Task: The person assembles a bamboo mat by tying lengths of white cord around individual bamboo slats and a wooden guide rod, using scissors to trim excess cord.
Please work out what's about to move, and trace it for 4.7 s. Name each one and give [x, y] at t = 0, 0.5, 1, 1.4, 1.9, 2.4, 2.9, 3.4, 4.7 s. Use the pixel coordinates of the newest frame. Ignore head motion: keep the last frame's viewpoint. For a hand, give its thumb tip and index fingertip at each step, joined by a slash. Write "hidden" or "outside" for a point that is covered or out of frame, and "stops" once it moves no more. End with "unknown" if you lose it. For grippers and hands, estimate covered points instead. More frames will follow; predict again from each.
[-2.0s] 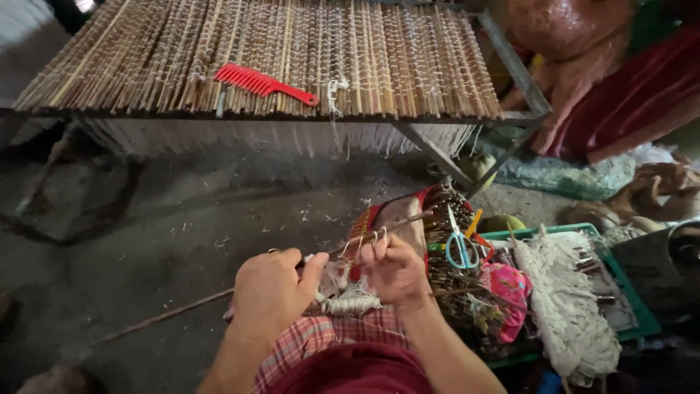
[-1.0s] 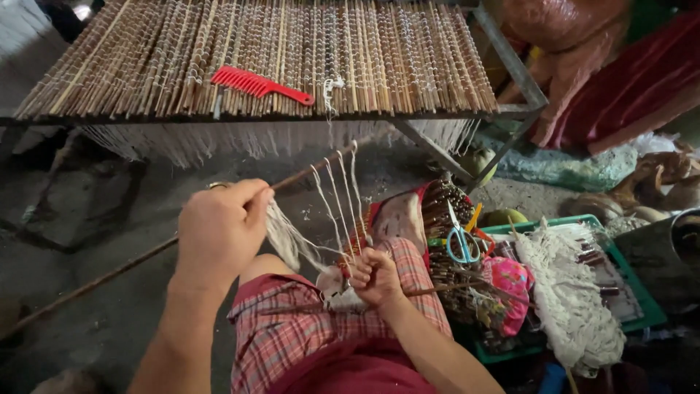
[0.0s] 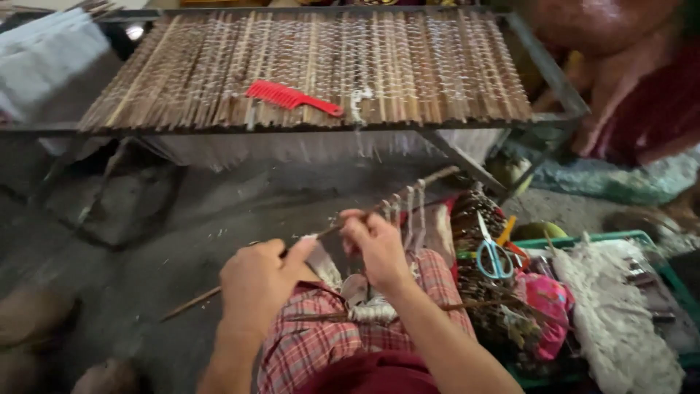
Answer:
thin brown stick hung with white cords: [312, 241] [319, 244] [322, 243] [320, 245] [330, 248] [328, 250] [320, 248] [325, 252] [300, 201]
small bunch of white cords: [322, 263] [327, 274] [324, 270] [324, 276] [330, 278] [328, 279] [320, 284] [318, 284] [306, 234]
left hand: [311, 244]/[274, 277] [319, 247]/[287, 283] [324, 253]/[292, 276] [321, 250]/[293, 275] [324, 256]/[299, 278] [326, 257]/[300, 276] [317, 257]/[294, 273] [323, 258]/[300, 274] [308, 205]/[279, 233]
right hand: [349, 224]/[342, 222] [340, 250]/[336, 254] [352, 237]/[350, 237] [354, 237]/[349, 242] [335, 254]/[340, 261] [348, 245]/[351, 251] [365, 239]/[362, 247] [370, 249]/[365, 252] [365, 260]/[366, 263]

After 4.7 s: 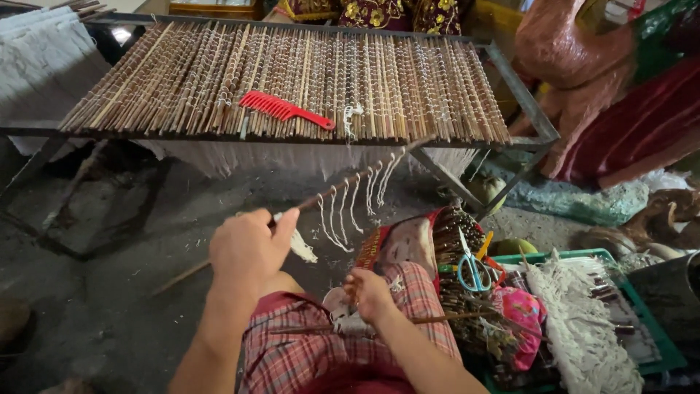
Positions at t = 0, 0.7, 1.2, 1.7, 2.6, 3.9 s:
thin brown stick hung with white cords: [295, 210] [333, 237] [342, 237] stops
small bunch of white cords: [300, 243] [317, 274] [318, 278] [318, 280] [316, 287] [313, 291]
left hand: [303, 215]/[272, 241] [303, 256]/[271, 281] [306, 260]/[278, 290] [311, 264]/[277, 289] [297, 271]/[279, 289] [308, 269]/[279, 289]
right hand: [352, 271]/[353, 275] [362, 220]/[355, 224] [323, 265]/[323, 261] [334, 255]/[333, 258] [325, 279]/[322, 274] [325, 281]/[316, 264]

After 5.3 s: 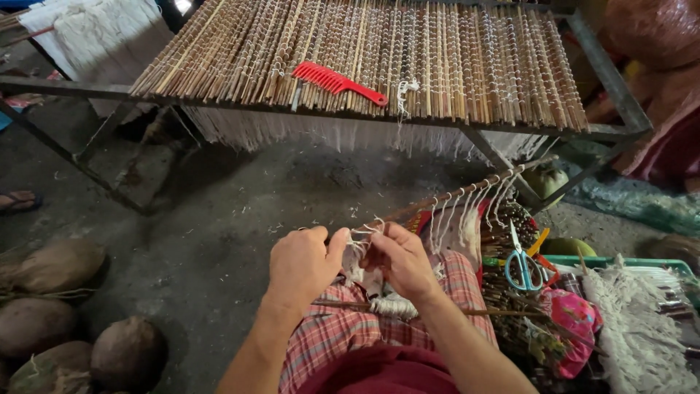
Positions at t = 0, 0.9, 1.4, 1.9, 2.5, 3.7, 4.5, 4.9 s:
thin brown stick hung with white cords: [410, 209] [413, 210] [412, 210] [405, 213] [413, 214] [421, 179] [447, 182] [457, 199]
small bunch of white cords: [352, 260] [350, 262] [349, 268] [349, 266] [344, 270] [351, 239] [375, 241] [375, 270]
left hand: [346, 233]/[324, 259] [352, 245]/[323, 258] [346, 244]/[323, 260] [337, 245]/[316, 257] [343, 247]/[321, 260] [354, 203]/[317, 217] [369, 210]/[353, 208] [372, 224]/[357, 225]
right hand: [372, 236]/[367, 239] [371, 238]/[369, 244] [380, 233]/[376, 239] [398, 226]/[392, 230] [404, 230]/[401, 230] [423, 248]/[422, 257] [378, 229]/[378, 220] [369, 237]/[368, 235]

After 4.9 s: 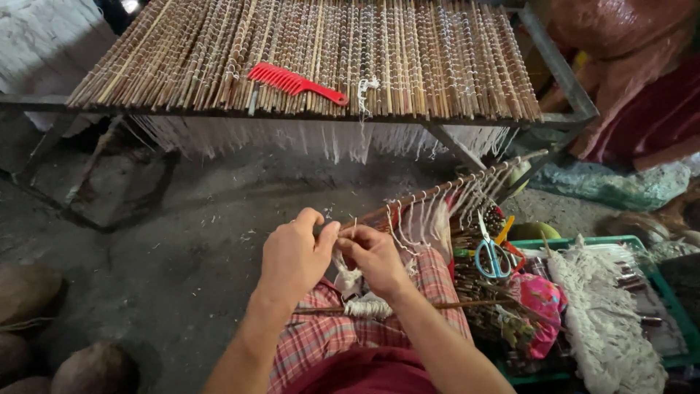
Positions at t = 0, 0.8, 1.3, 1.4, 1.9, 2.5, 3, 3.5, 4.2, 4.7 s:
thin brown stick hung with white cords: [421, 196] [413, 197] [410, 198] [412, 198] [411, 195] [412, 196] [406, 195] [407, 196] [405, 167] [406, 187]
small bunch of white cords: [346, 274] [339, 261] [335, 267] [336, 267] [337, 268] [338, 262] [340, 274] [333, 263] [308, 253] [305, 251]
left hand: [338, 227]/[323, 229] [325, 221]/[321, 231] [335, 233]/[318, 223] [333, 236]/[318, 223] [329, 233]/[319, 225] [326, 231]/[320, 227] [328, 241]/[312, 221] [331, 234]/[302, 219] [322, 202]/[291, 184] [308, 206]/[287, 196]
right hand: [338, 240]/[337, 238] [350, 236]/[346, 244] [338, 246]/[338, 243] [337, 245]/[336, 242] [342, 243]/[346, 240] [346, 244]/[342, 252] [353, 236]/[352, 247] [372, 223]/[364, 229] [407, 272]/[410, 269] [529, 173]/[522, 148]

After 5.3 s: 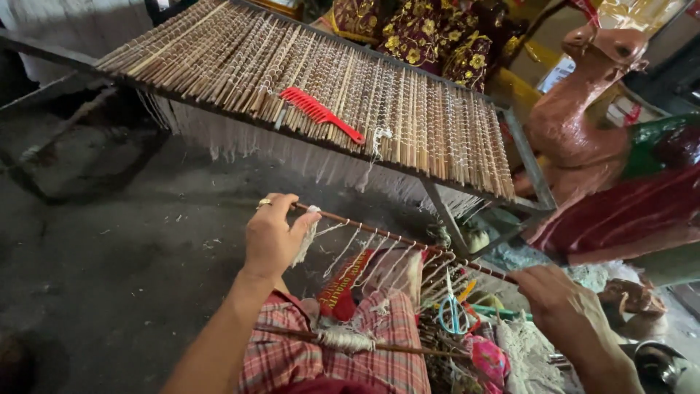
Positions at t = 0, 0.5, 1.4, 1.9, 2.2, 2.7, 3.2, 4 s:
thin brown stick hung with white cords: [405, 241] [404, 226] [605, 62] [591, 61] [574, 73] [572, 80] [509, 114] [496, 126]
left hand: [315, 217]/[295, 200] [306, 198]/[307, 202] [305, 272]/[296, 280] unknown
right hand: [531, 291]/[508, 277] [540, 299]/[506, 280] [646, 139]/[649, 125] [617, 126]/[621, 116] [600, 135]/[602, 128] [590, 132]/[594, 123] [527, 177]/[524, 173] [520, 164]/[514, 171]

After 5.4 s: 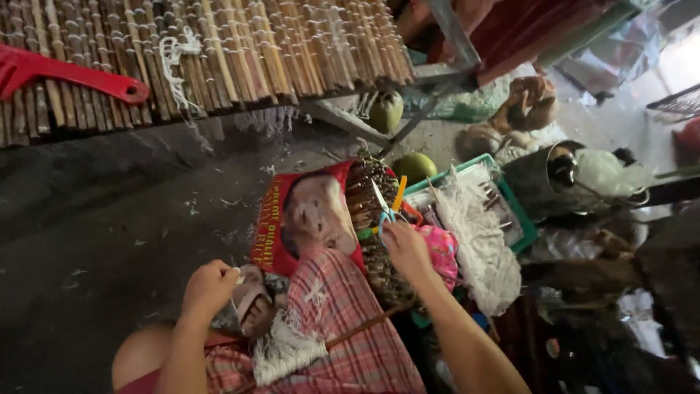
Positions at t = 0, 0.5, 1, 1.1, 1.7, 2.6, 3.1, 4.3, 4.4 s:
wooden rod with a thick band of white cord: [290, 361] [290, 361] [292, 372] [291, 376] [285, 377] [291, 382] [291, 382] [291, 371] [291, 367]
small bunch of white cords: [236, 277] [216, 345] [245, 382] [249, 388] outside outside outside [307, 314] [304, 310]
thin light-brown bamboo stick: hidden hidden hidden hidden hidden [291, 318] outside [321, 293] [324, 291]
left hand: [233, 274]/[232, 279] [201, 353]/[204, 357] [244, 382]/outside [242, 385]/outside outside outside outside outside/[245, 379] outside/[247, 386]
right hand: [380, 235]/[381, 223] [358, 199]/[363, 202] [361, 208]/[357, 203] [363, 205]/[361, 205] [370, 207]/[370, 207] [363, 367]/[351, 365] outside/[327, 370] [345, 326]/[338, 299] [346, 318]/[340, 300]

